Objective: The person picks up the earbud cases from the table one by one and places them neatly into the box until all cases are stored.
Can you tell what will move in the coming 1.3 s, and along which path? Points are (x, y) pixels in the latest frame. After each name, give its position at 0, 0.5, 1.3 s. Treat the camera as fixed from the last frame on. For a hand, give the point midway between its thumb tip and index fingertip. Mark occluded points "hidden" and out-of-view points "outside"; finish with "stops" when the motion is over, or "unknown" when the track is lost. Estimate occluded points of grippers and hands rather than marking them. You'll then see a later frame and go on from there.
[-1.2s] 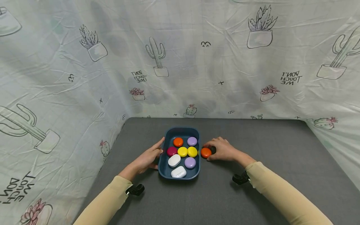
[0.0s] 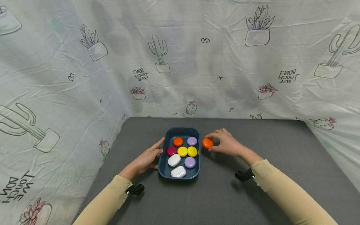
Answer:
round orange earbud case: (208, 144) (202, 141) (192, 156)
right hand: (206, 145) (199, 142) (190, 158)

